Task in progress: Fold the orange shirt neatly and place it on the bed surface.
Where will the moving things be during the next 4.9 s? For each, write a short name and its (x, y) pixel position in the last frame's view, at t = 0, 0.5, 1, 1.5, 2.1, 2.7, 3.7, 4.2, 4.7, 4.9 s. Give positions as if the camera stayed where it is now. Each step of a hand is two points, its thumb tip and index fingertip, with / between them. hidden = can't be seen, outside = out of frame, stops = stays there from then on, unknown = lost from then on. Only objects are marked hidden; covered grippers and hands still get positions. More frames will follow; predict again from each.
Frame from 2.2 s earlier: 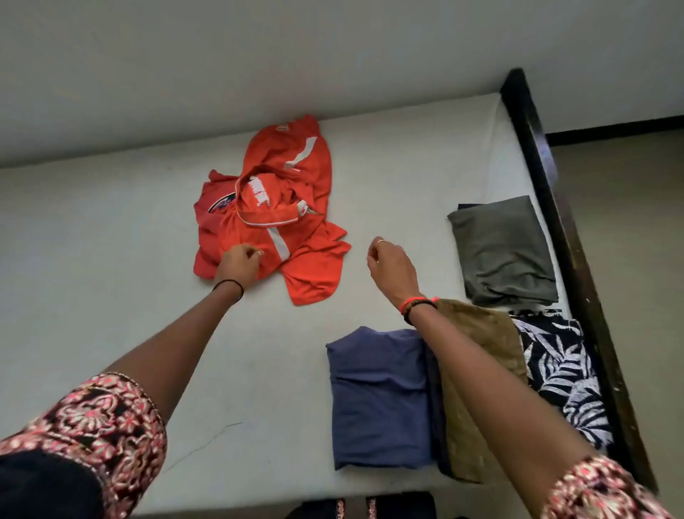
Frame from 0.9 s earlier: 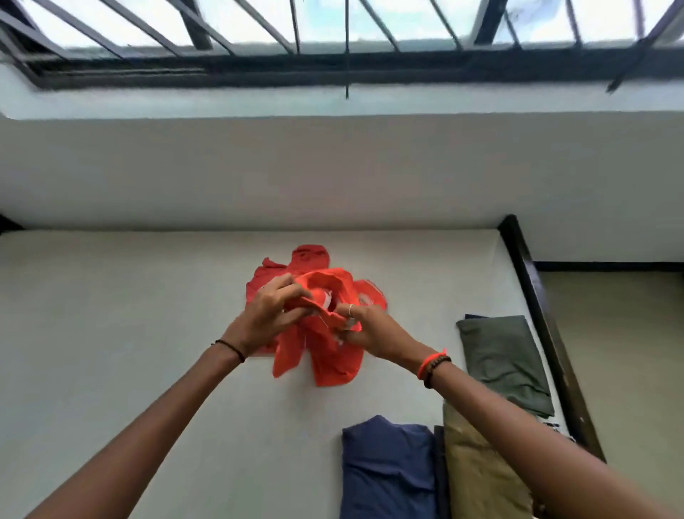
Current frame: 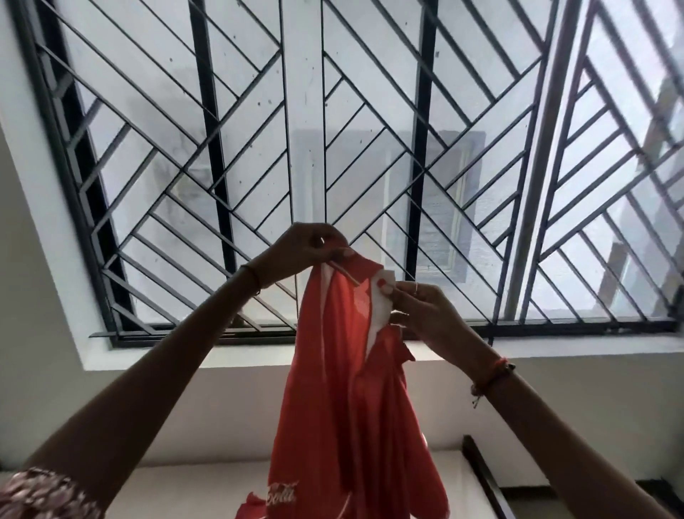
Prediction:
orange shirt with white stripes: (347, 412) (365, 417) (354, 440) (349, 457) (355, 443) (364, 443) (393, 427) (397, 423) (394, 424) (391, 424)
left hand: (350, 255)/(348, 251) (360, 277)/(358, 294) (374, 299)/(368, 291) (379, 315)/(378, 322) (363, 304)/(362, 313) (361, 300)/(364, 309) (411, 280)/(413, 296) (425, 295)/(416, 297) (416, 287)/(409, 288) (410, 293)/(409, 291)
right hand: (383, 288)/(371, 296) (373, 280)/(364, 279) (380, 305)/(372, 301) (382, 317)/(378, 317) (420, 358)/(412, 354) (421, 329)/(412, 326) (422, 281)/(413, 269) (426, 283)/(417, 276) (424, 290)/(417, 283) (423, 292)/(415, 291)

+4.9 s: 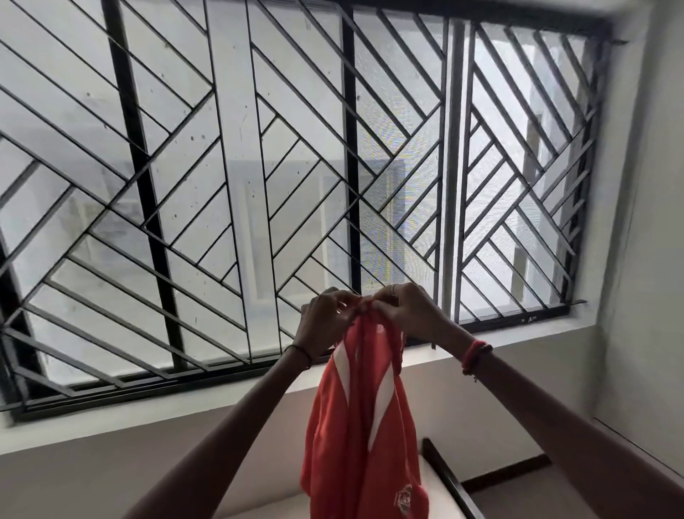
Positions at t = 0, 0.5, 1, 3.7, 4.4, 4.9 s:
orange shirt with white stripes: (361, 430) (372, 428) (391, 437) outside (432, 518) (429, 510)
left hand: (363, 306)/(362, 305) (362, 313)/(367, 308) (366, 346)/(363, 369) (329, 415)/(359, 384) (363, 455)/(375, 396) (374, 431)/(370, 420)
right hand: (374, 304)/(368, 304) (371, 305)/(373, 305) (398, 305)/(401, 308) (457, 367)/(446, 346) (433, 339)/(411, 334) (445, 328)/(426, 329)

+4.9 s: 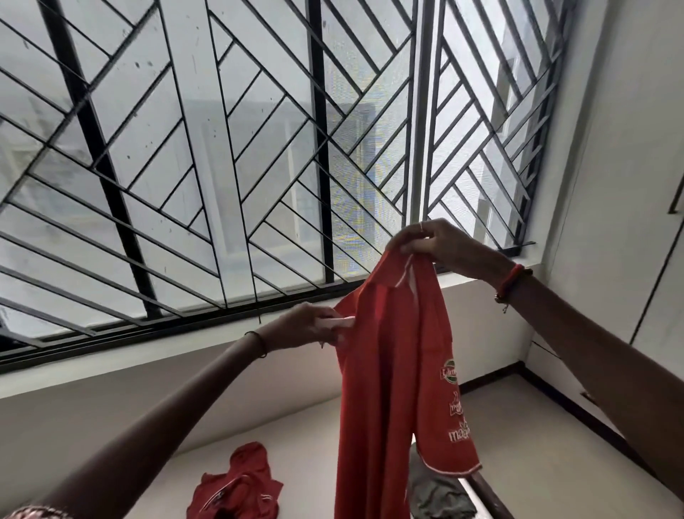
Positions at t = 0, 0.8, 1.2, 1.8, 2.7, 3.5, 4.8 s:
orange shirt with white stripes: (390, 394) (342, 401) (345, 394) (355, 383) (336, 376) (344, 380) (340, 383)
left hand: (345, 341)/(341, 334) (328, 286)/(317, 289) (317, 286)/(317, 285) (332, 278)/(317, 278) (322, 262)/(303, 266) (344, 278)/(314, 276) (332, 261)/(306, 254)
right hand: (407, 250)/(390, 251) (380, 294)/(365, 281) (360, 289)/(351, 287) (334, 284)/(334, 280) (333, 270)/(321, 251) (338, 270)/(329, 238) (341, 270)/(337, 269)

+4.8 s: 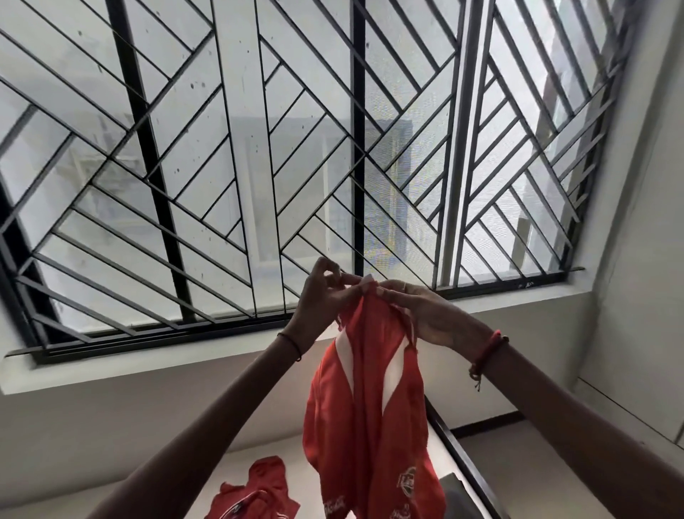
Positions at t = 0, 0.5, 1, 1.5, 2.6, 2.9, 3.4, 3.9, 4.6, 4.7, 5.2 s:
orange shirt with white stripes: (369, 415) (378, 417) (356, 434) (366, 432) (329, 414) (334, 420) (356, 420) (381, 402) (392, 407) (390, 406) (367, 425)
left hand: (366, 284)/(340, 275) (353, 296)/(356, 317) (385, 291)/(373, 301) (334, 327)/(334, 334) (348, 284)/(344, 290) (329, 298)/(324, 290) (323, 307)/(313, 331) (322, 334)/(327, 314) (337, 331)/(338, 318) (334, 313)/(327, 302) (364, 313)/(352, 312)
right hand: (375, 294)/(370, 292) (401, 286)/(403, 288) (372, 307)/(365, 313) (376, 297)/(363, 300) (375, 383)/(363, 372) (390, 371)/(393, 358) (406, 317)/(402, 294) (416, 298)/(411, 275) (420, 287)/(417, 266) (421, 289)/(420, 269) (363, 310)/(376, 297)

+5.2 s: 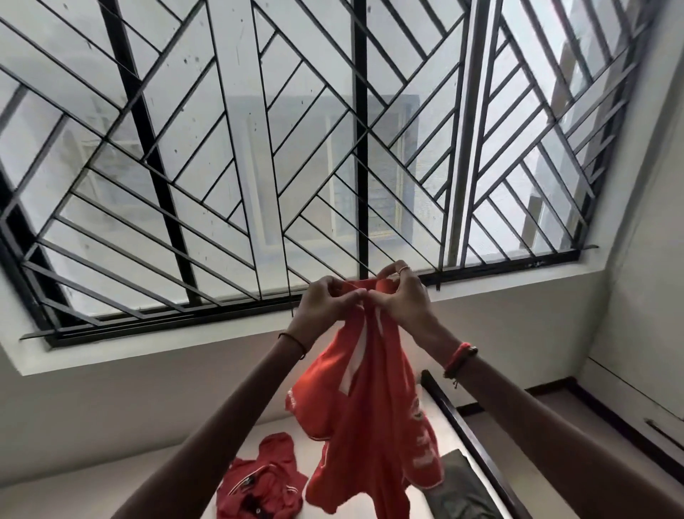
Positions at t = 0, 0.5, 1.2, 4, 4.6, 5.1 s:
orange shirt with white stripes: (369, 405) (369, 424) (400, 391) (354, 409) (367, 348) (340, 518)
left hand: (365, 293)/(353, 292) (359, 278)/(359, 279) (389, 251)/(398, 252) (307, 309)/(308, 308) (294, 345)/(298, 335) outside
right hand: (364, 290)/(378, 276) (357, 271)/(366, 269) (401, 231)/(421, 214) (447, 349)/(441, 347) (442, 357)/(433, 345) outside

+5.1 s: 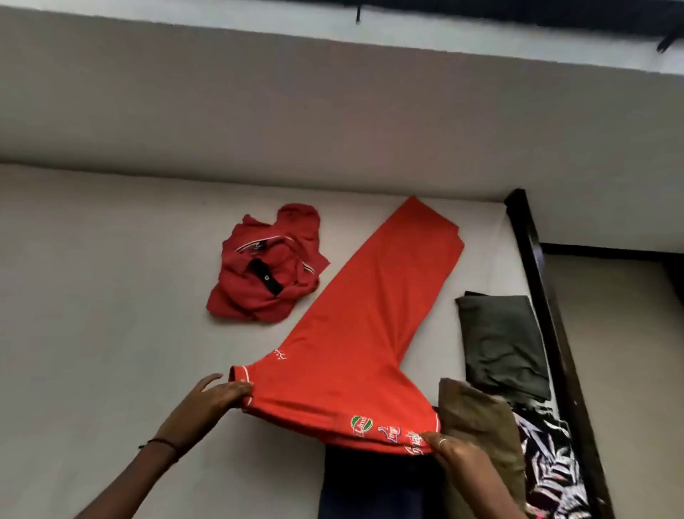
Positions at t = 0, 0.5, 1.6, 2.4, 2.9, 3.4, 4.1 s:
orange shirt with white stripes: (361, 332) (356, 312) (356, 298) (343, 324) (353, 320) (362, 315) (356, 312)
left hand: (230, 404)/(252, 391) (232, 416)/(238, 403) (238, 396)/(239, 398) (251, 349)/(263, 359) (279, 351)/(285, 380) (290, 378)/(290, 377) (288, 350)/(286, 343)
right hand: (433, 466)/(419, 442) (398, 342)/(396, 341) (271, 411)/(269, 364) (237, 467)/(239, 434) (319, 351)/(307, 349) (317, 336)/(326, 339) (314, 382)/(319, 342)

